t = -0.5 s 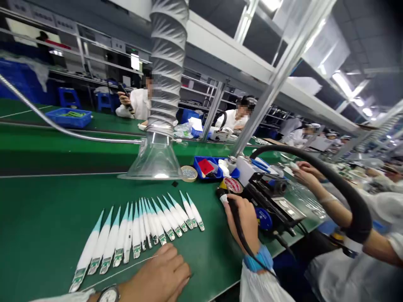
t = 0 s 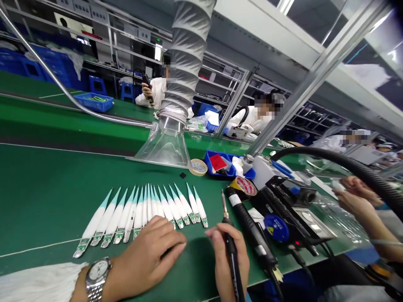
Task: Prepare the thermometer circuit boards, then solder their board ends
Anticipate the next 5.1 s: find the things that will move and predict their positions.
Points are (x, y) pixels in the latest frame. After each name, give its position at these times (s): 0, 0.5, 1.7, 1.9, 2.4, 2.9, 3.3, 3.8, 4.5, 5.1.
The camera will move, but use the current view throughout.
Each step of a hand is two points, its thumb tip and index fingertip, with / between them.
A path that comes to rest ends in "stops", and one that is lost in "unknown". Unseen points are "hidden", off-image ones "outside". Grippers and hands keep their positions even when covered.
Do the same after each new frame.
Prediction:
black soldering iron: (230, 243) (220, 248) (226, 237) (222, 239) (218, 238) (197, 241) (196, 242) (206, 240) (217, 246) (211, 246)
thin silver solder wire: (66, 243) (75, 240) (58, 197) (60, 199) (61, 207) (57, 208) (52, 210) (48, 201) (48, 202) (41, 203)
left hand: (182, 245)/(188, 250) (186, 251)/(192, 254) (164, 216)/(163, 221) (166, 219)/(166, 223) (168, 218)/(168, 221) (170, 216)/(168, 220) (170, 215)/(167, 219) (171, 220)/(169, 222) (168, 219)/(166, 221) (169, 218)/(166, 220)
right hand: (216, 232)/(216, 227) (201, 249)/(206, 241) (226, 234)/(225, 228) (225, 236)/(224, 232) (216, 233)/(217, 228) (184, 235)/(182, 225) (183, 234)/(182, 224) (197, 235)/(196, 222) (218, 231)/(209, 239) (209, 231)/(202, 238)

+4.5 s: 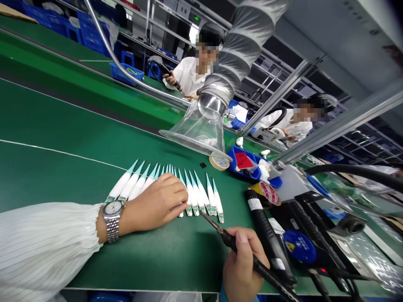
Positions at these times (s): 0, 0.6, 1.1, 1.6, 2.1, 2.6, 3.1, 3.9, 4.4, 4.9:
black soldering iron: (237, 247) (230, 245) (229, 243) (228, 243) (228, 243) (230, 244) (231, 244) (229, 241) (235, 244) (231, 242)
thin silver solder wire: (85, 158) (79, 157) (79, 158) (77, 158) (81, 158) (82, 159) (81, 155) (78, 154) (78, 155) (71, 145)
right hand: (241, 233)/(227, 237) (231, 229)/(219, 234) (228, 227)/(218, 233) (227, 225)/(218, 231) (227, 227)/(217, 232) (231, 229)/(220, 233) (231, 229)/(226, 235) (228, 226)/(223, 233) (236, 230)/(231, 234) (231, 228)/(225, 234)

